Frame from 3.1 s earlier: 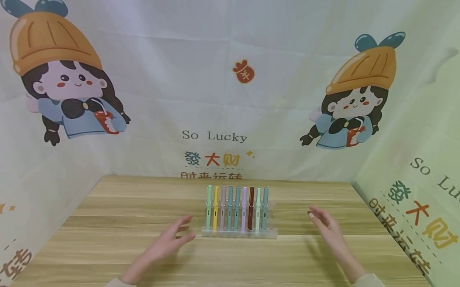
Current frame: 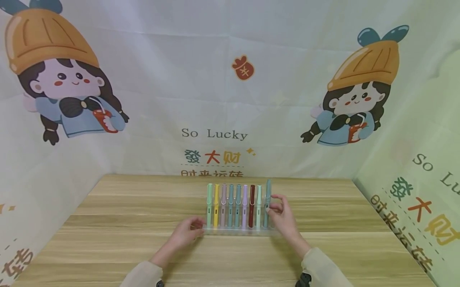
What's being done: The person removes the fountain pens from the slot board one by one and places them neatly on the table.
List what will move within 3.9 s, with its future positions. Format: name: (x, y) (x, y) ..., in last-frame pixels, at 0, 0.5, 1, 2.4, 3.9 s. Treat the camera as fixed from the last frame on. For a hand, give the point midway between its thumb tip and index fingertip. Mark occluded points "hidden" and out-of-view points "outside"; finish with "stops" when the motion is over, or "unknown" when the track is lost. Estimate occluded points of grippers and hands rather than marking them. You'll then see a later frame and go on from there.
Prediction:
teal fountain pen: (267, 203) (274, 204) (284, 210) (289, 223) hidden
right hand: (262, 198) (268, 199) (275, 203) (279, 214) (263, 203)

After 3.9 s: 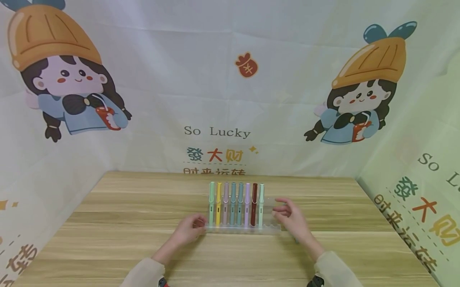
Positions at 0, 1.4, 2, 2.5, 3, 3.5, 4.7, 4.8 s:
pale mint fountain pen: (261, 205) (261, 205) (263, 201) (273, 201) (285, 203) (296, 206) (302, 222) (302, 222)
right hand: (266, 202) (256, 199) (257, 193) (265, 193) (277, 195) (286, 197) (289, 210) (289, 211)

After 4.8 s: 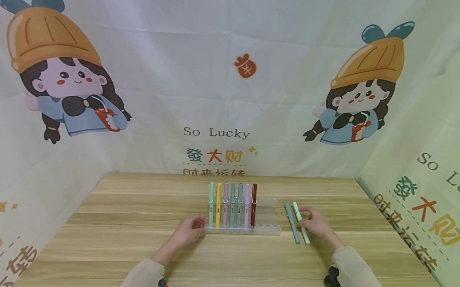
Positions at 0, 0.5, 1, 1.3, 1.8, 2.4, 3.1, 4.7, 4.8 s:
dark red fountain pen: (254, 205) (254, 205) (254, 205) (254, 205) (254, 205) (254, 205) (253, 205) (262, 201) (265, 201)
right hand: (289, 211) (287, 212) (287, 211) (287, 207) (277, 203) (258, 201) (250, 198) (256, 192) (258, 192)

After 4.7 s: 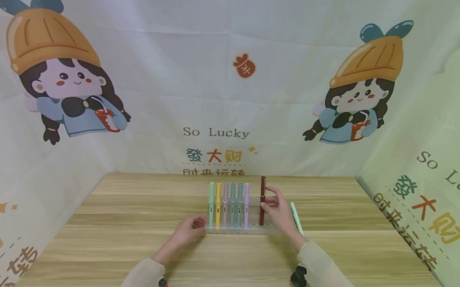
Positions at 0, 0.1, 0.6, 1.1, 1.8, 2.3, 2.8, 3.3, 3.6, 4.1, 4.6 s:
dark red fountain pen: (262, 201) (265, 201) (278, 203) (291, 206) (306, 214) (307, 224) (305, 224) stops
right hand: (256, 192) (258, 192) (270, 193) (282, 196) (295, 203) (295, 212) (293, 213) (292, 212) (292, 211) (291, 206) (275, 205)

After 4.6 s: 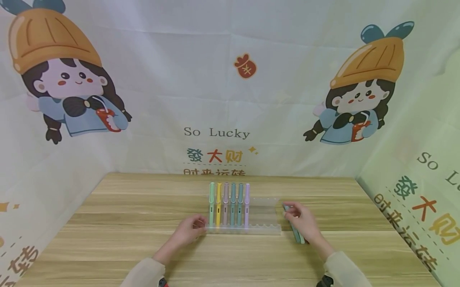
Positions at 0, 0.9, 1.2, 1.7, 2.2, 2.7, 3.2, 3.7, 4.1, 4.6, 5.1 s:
lavender fountain pen: (247, 205) (247, 205) (247, 205) (247, 205) (247, 205) (247, 204) (253, 201) (264, 202) (274, 204) (287, 205) (301, 211)
right hand: (275, 205) (249, 202) (247, 200) (244, 199) (242, 199) (243, 199) (248, 193) (257, 194) (267, 196) (278, 197) (290, 201)

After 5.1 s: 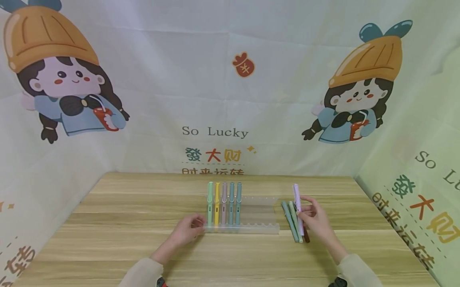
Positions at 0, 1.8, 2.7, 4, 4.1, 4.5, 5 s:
lavender fountain pen: (299, 210) (308, 221) stops
right hand: (289, 201) (295, 212) (298, 209) (264, 208) (261, 207) (249, 204) (240, 202)

